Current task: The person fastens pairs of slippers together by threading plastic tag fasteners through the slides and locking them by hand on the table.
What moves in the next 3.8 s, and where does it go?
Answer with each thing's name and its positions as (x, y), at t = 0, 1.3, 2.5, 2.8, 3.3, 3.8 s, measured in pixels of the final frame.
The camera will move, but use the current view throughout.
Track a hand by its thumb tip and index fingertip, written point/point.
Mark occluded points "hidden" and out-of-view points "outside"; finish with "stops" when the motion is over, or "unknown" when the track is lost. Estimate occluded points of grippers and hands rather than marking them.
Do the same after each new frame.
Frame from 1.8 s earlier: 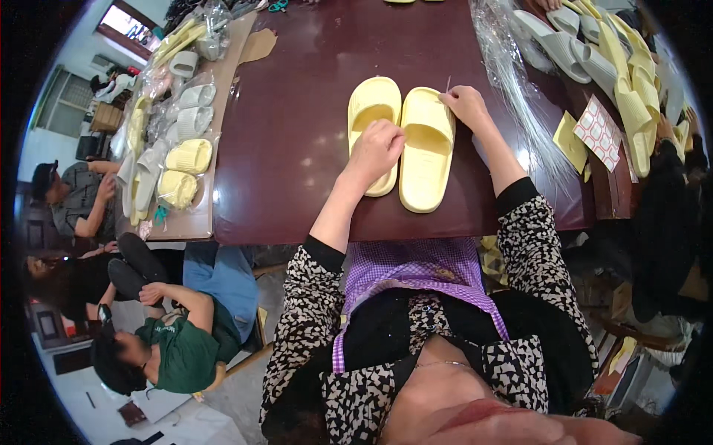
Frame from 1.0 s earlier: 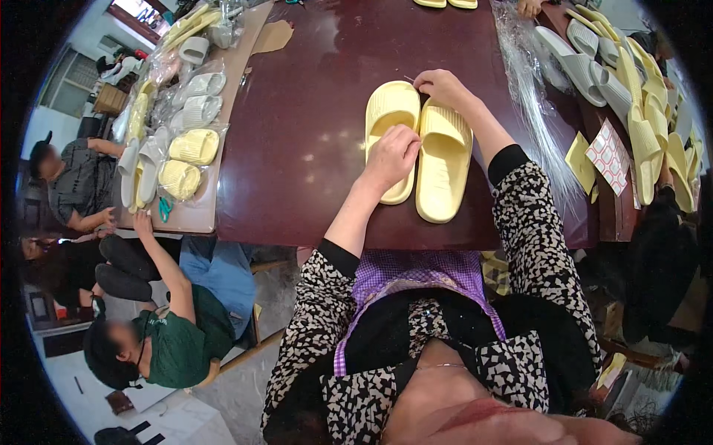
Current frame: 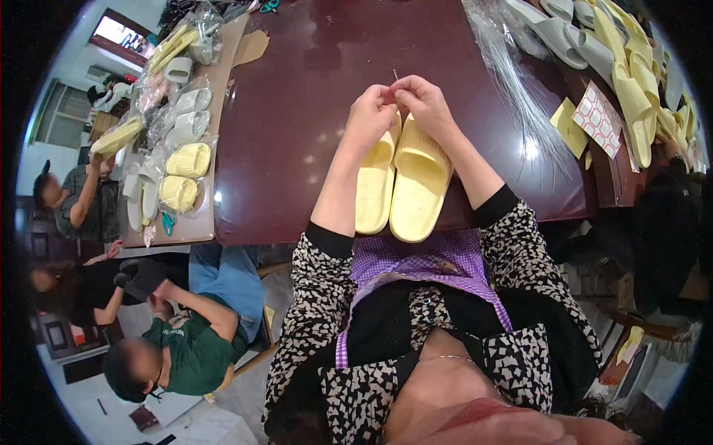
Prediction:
yellow slide, left foot: (375, 178) (380, 174) (381, 178) (372, 167) stops
yellow slide, right foot: (421, 176) (425, 183) (425, 186) (424, 183) (424, 183) (430, 136)
clear plastic tag fastener: (396, 79) (397, 104) (399, 110) (412, 113) (412, 113) hidden
left hand: (393, 103)/(395, 97) (391, 103)/(391, 102) (394, 114)/(399, 110) (350, 123)/(345, 109) (300, 156)/(292, 143) (267, 191)/(256, 182)
right hand: (396, 92)/(391, 89) (402, 107)/(404, 107) (407, 109)/(407, 109) (428, 108)/(426, 102) (427, 179)/(420, 171) (390, 151)/(403, 129)

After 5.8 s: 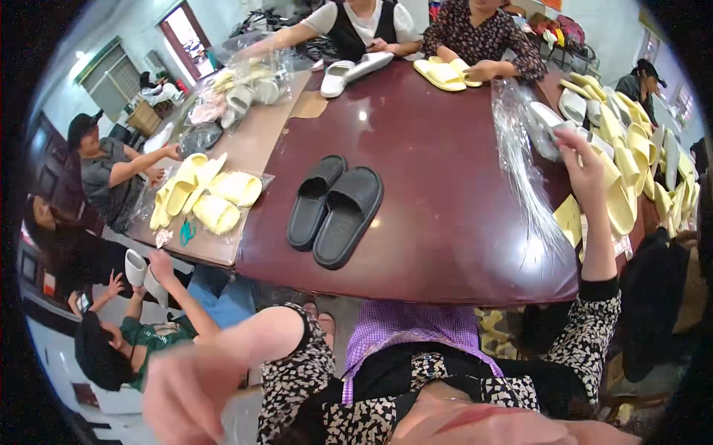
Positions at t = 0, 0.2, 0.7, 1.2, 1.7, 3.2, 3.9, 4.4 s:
black slide, left foot: (314, 201) (314, 201) (314, 201) (314, 201) (314, 201) (377, 207) (383, 221) (383, 221)
black slide, right foot: (348, 217) (348, 217) (348, 217) (348, 217) (348, 217) (419, 228) (427, 222) (427, 222)
left hand: outside (156, 315)/(116, 212) (192, 298)/(171, 117) (189, 245)/(200, 110) (309, 210)/(323, 122) (403, 217)/(387, 214) (404, 231)/(401, 221) (469, 263)/(470, 254)
right hand: (568, 148)/(562, 133) (558, 155)/(548, 138) (645, 234)/(602, 287) (633, 319)/(601, 359) (666, 315)/(647, 336) (516, 211)/(522, 212) (528, 226)/(531, 228) (522, 232)/(526, 231)

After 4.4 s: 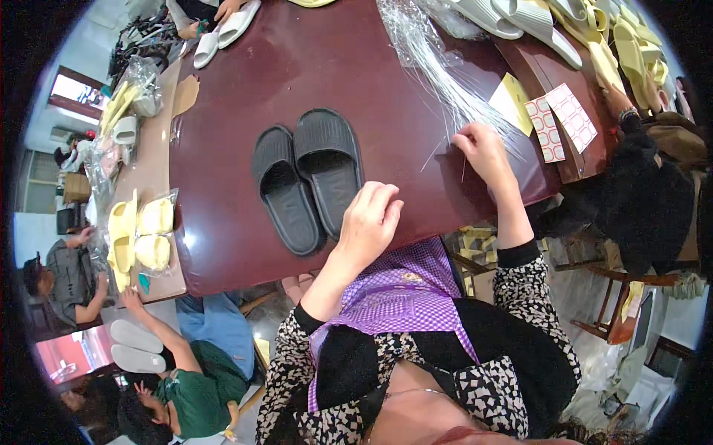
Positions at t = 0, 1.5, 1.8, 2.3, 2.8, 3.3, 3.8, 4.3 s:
clear plastic tag fastener: hidden (459, 152) (458, 173) (415, 218) (334, 253) (336, 246) (320, 183) (292, 115)
left hand: (395, 202)/(393, 191) (400, 214)/(399, 204) (423, 179)/(424, 165) (390, 223)/(388, 213) (332, 259)/(331, 255) (320, 248)/(320, 247) (316, 193)/(313, 193) (316, 186)/(313, 187)
right hand: (460, 138)/(465, 135) (464, 100)/(469, 104) (458, 155)/(461, 163) (426, 202)/(429, 196) (358, 256)/(348, 251) (363, 246)/(360, 242) (332, 177)/(329, 171) (321, 102)/(327, 97)

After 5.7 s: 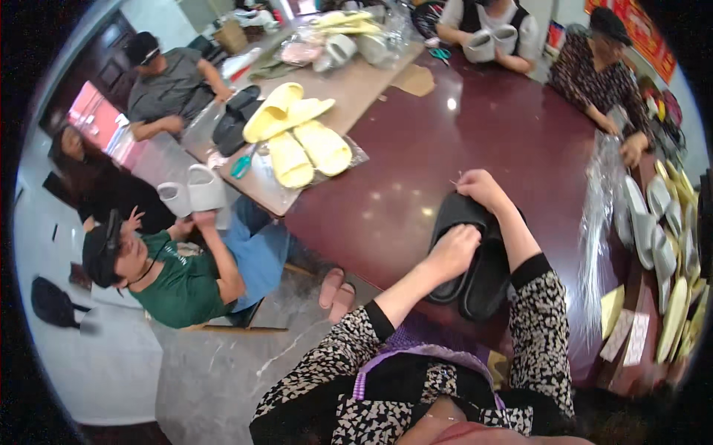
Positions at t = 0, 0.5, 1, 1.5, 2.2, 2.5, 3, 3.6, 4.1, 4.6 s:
black slide, left foot: (450, 228) (450, 273) (451, 279) (453, 279) (455, 276) (457, 282) (458, 262) stops
black slide, right foot: (490, 270) (486, 268) (488, 285) (488, 287) (489, 285) (490, 293) (496, 278) stops
clear plastic tag fastener: (453, 181) (479, 193) (494, 202) (498, 198) (494, 204) (500, 210) (485, 202) (483, 204) stops
left hand: (475, 245)/(477, 238) (471, 216)/(474, 202) (490, 207)/(489, 204) (490, 201)/(490, 204) (491, 200)/(492, 203) (494, 206)/(496, 209) (479, 200)/(481, 201) (477, 199)/(479, 201) (478, 202)/(479, 201) (482, 205)/(482, 205)
right hand: (460, 189)/(461, 189) (490, 191)/(487, 189) (501, 202)/(498, 200) (503, 204)/(500, 201) (500, 206)/(497, 204) (503, 213)/(501, 210) (491, 210)/(492, 207) stops

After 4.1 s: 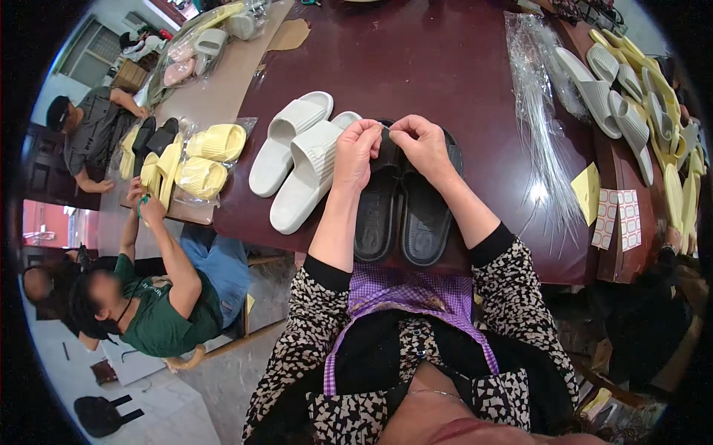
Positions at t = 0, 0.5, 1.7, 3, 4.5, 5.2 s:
black slide, left foot: (379, 197) (377, 200) (373, 192) (655, 138) (640, 133) hidden
black slide, right foot: (429, 200) (428, 202) (425, 198) (672, 178) (661, 159) hidden
white slide, left foot: (289, 142) (289, 142) (289, 142) (342, 122) (370, 155) (374, 169)
white slide, right foot: (310, 174) (310, 174) (310, 174) (379, 153) (419, 172) (425, 172)
clear plastic tag fastener: (387, 128) (390, 129) (402, 118) hidden hidden hidden
left hand: (377, 126)/(379, 125) (383, 128)/(383, 128) (350, 137)/(345, 120) (355, 135)/(351, 134) (393, 157)/(386, 161) (481, 165)/(482, 159)
right hand: (394, 133)/(395, 131) (396, 132)/(397, 128) (426, 118)/(422, 111) (668, 131)/(663, 129) (520, 122)/(521, 119) (493, 173)/(494, 169)

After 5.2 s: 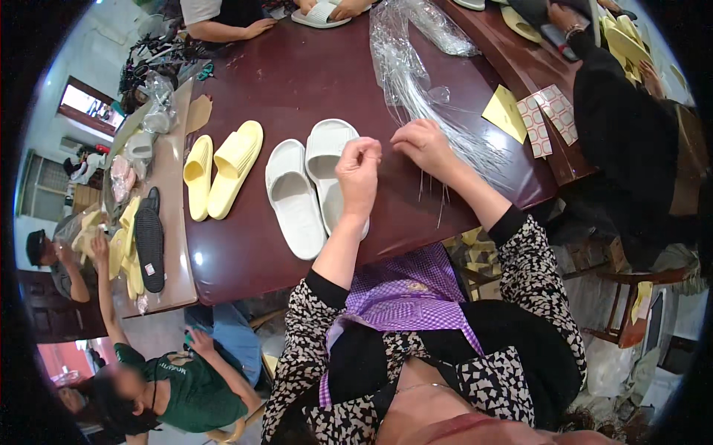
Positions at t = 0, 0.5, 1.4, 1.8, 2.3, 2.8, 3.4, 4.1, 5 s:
clear plastic tag fastener: (387, 142) (245, 156) (303, 186) (318, 198) (324, 228) (355, 258) (325, 190) (348, 120) (292, 142)
left hand: (377, 145)/(376, 140) (223, 164)/(227, 163) (255, 207)/(262, 205) (292, 202)/(296, 193) (299, 227)/(308, 224) (338, 254)/(345, 252) (313, 194)/(315, 187) (312, 183)/(312, 180) (309, 176)/(311, 170)
right hand: (401, 146)/(398, 142) (431, 116)/(428, 103) (352, 167)/(341, 165) (351, 169)/(343, 169) (343, 225)/(331, 221) (371, 253)/(367, 250) (343, 189)/(344, 187) (358, 117)/(363, 114) (287, 135)/(291, 137)

